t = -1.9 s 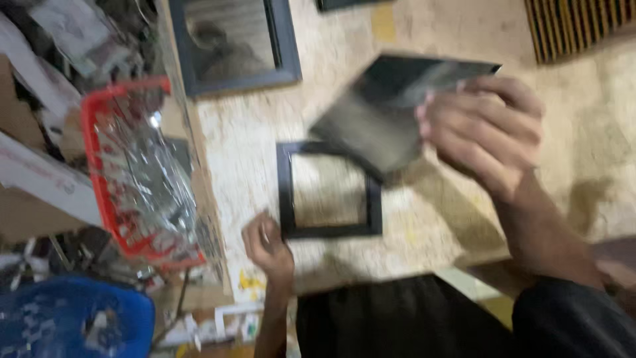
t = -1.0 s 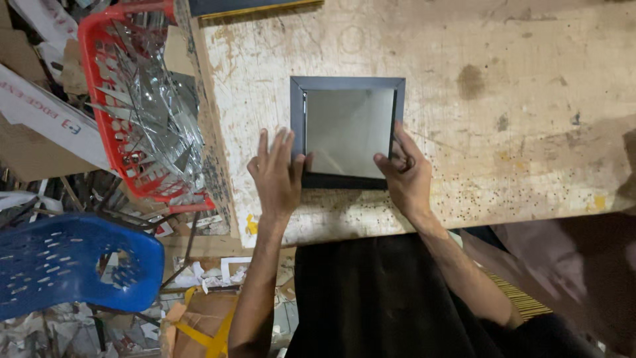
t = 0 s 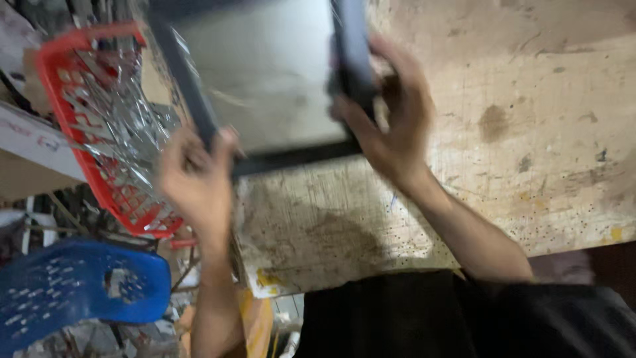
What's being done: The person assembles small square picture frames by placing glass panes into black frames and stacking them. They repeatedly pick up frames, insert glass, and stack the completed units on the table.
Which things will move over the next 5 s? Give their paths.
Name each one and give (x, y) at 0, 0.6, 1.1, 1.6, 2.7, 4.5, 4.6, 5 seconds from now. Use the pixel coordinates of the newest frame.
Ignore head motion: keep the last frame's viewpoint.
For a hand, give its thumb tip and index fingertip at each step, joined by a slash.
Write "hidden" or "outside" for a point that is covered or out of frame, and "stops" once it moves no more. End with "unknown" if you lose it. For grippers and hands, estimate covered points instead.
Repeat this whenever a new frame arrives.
black square picture frame: (263, 72) outside stops
square glass pane: (263, 72) (233, 2) stops
left hand: (226, 132)/(199, 134) (263, 193)/(256, 184) (305, 207)/(303, 199) (300, 205)/(296, 198) (302, 209)/(299, 202) (290, 229)/(280, 209) (287, 231)/(279, 210) (339, 241)/(343, 229)
right hand: (335, 103)/(373, 48) (450, 124)/(535, 91) (470, 174)/(540, 152) (517, 196)/(627, 199) (604, 217)/(559, 174) unknown

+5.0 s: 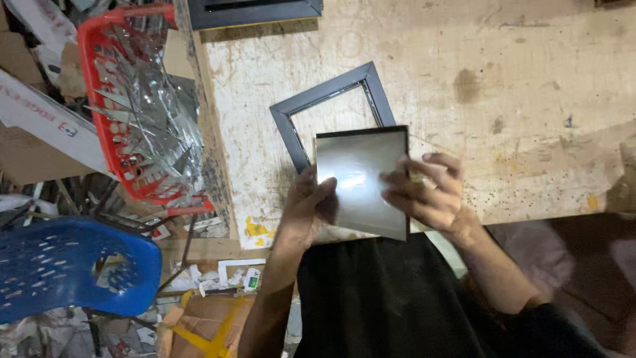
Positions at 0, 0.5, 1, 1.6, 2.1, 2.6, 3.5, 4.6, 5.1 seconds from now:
black square picture frame: (333, 121) (333, 121) (332, 129) (331, 129) (333, 129) outside outside stops
square glass pane: (362, 182) (356, 126) (335, 135) (332, 135) (334, 133) (262, 1) outside stops
black square picture frame: hidden hidden hidden hidden hidden hidden outside (387, 123) (381, 131)
left hand: (326, 182)/(330, 174) (293, 161)/(273, 141) (310, 167)/(288, 143) (309, 168)/(280, 146) (324, 184)/(288, 160) (223, 44)/(190, 23) (312, 179)/(306, 166) (336, 157)/(313, 130) (309, 181)/(302, 164)
right hand: (388, 182)/(394, 177) (386, 139)/(403, 95) (367, 141)/(376, 103) (361, 147)/(379, 106) (372, 149)/(394, 109) (322, 21)/outside (437, 153)/(411, 135) (476, 125)/(495, 92) outside

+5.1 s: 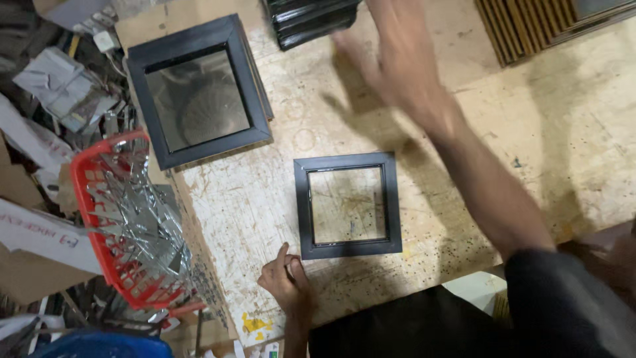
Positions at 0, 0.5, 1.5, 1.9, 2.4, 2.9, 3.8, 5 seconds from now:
black square picture frame: (348, 205) (348, 205) (348, 205) (343, 200) (337, 198) (339, 196) (210, 110) (201, 98)
square glass pane: hidden (313, 31) (364, 208) (345, 204) (339, 200) (339, 195) (210, 114) (199, 99)
left hand: (296, 259)/(286, 244) (290, 259)/(282, 246) (296, 230)/(285, 215) (308, 230)/(295, 213) (313, 234)/(293, 213) (300, 227)/(283, 207) (180, 169)/(136, 162) (294, 238)/(286, 228)
right hand: (341, 40)/outside outside/(373, 9) (380, 226)/(410, 181) (360, 218)/(385, 173) (361, 228)/(389, 186) (377, 218)/(399, 182) (281, 142)/(286, 92) (544, 188)/(547, 175)

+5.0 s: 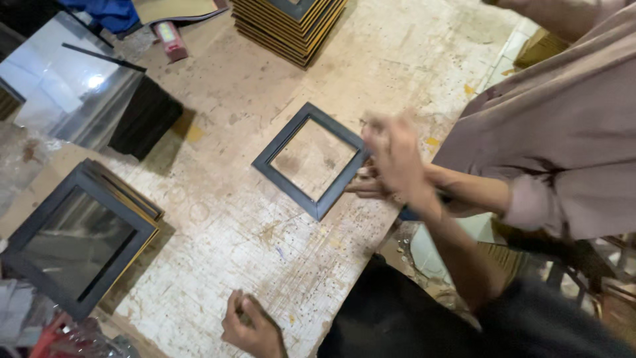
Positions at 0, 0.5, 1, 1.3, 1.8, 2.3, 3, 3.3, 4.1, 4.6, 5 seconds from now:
black square picture frame: (312, 160) (249, 237) (246, 249) (247, 250) (247, 250) (248, 246) (250, 253) (158, 257) (79, 237) stops
square glass pane: hidden hidden (103, 135) (132, 154) (282, 274) (249, 243) (252, 258) (158, 261) (79, 239) stops
left hand: (245, 297)/(235, 294) (244, 298)/(232, 294) (254, 316)/(241, 307) (243, 320)/(233, 314) (276, 293)/(274, 290) (246, 284)/(223, 278) (260, 293)/(234, 301) (181, 312)/(153, 328) (234, 332)/(210, 342) outside outside
right hand: (367, 131)/(370, 121) (293, 232)/(285, 205) (146, 146)/(131, 114) (169, 136)/(159, 136) (309, 240)/(293, 204) (277, 233)/(263, 199) (285, 236)/(278, 197) (203, 220)/(185, 192) (311, 191)/(305, 181) (311, 203)/(302, 194) (326, 192)/(317, 185)

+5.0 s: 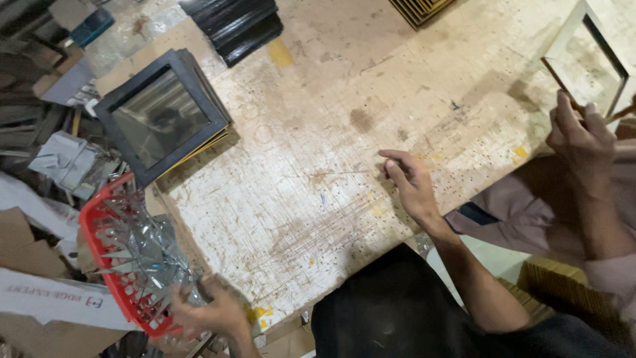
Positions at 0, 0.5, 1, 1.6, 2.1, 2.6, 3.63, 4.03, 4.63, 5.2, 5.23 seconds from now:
black square picture frame: (586, 62) (586, 62) (586, 62) (312, 176) (251, 183) (251, 183) (251, 183) (251, 183) (251, 183) (255, 189) (254, 189)
square glass pane: hidden hidden hidden hidden hidden hidden (268, 212) (269, 223) (269, 186) stops
square glass pane: hidden hidden hidden hidden hidden hidden (335, 129) (326, 113) (311, 84) stops
left hand: (205, 276)/(179, 287) (258, 262)/(235, 261) (262, 258)/(235, 258) (250, 265)/(240, 257) (260, 260)/(249, 248) (257, 251)/(244, 246) (240, 248)/(242, 245) (241, 253)/(252, 256) (253, 218)/(261, 212) (257, 221)/(235, 214) (260, 221)/(236, 214)
right hand: (388, 163)/(381, 153) (432, 142)/(411, 134) (474, 114)/(457, 107) (365, 194)/(357, 203) (249, 40)/outside outside (333, 116)/(343, 81) unknown

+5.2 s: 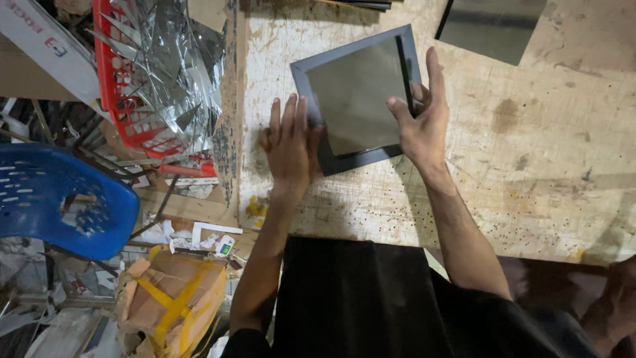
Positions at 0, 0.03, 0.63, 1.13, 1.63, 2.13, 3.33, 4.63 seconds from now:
black square picture frame: (358, 100) (356, 100) (356, 99) (356, 99) outside outside hidden hidden
square glass pane: (361, 96) (359, 96) (355, 102) (350, 102) outside outside hidden hidden
stack of black and gold glazed frames: (343, 4) (343, 4) (343, 4) (343, 4) (343, 4) outside outside outside
left hand: (316, 125)/(299, 98) (318, 126)/(301, 99) (321, 126)/(303, 99) (316, 129)/(293, 111) outside outside (280, 85)/(283, 49) (264, 93)/(265, 68)
right hand: (393, 98)/(436, 52) (393, 99)/(435, 53) (374, 110)/(421, 58) (397, 105)/(443, 62) outside outside (373, 76)/(366, 59) (360, 77)/outside

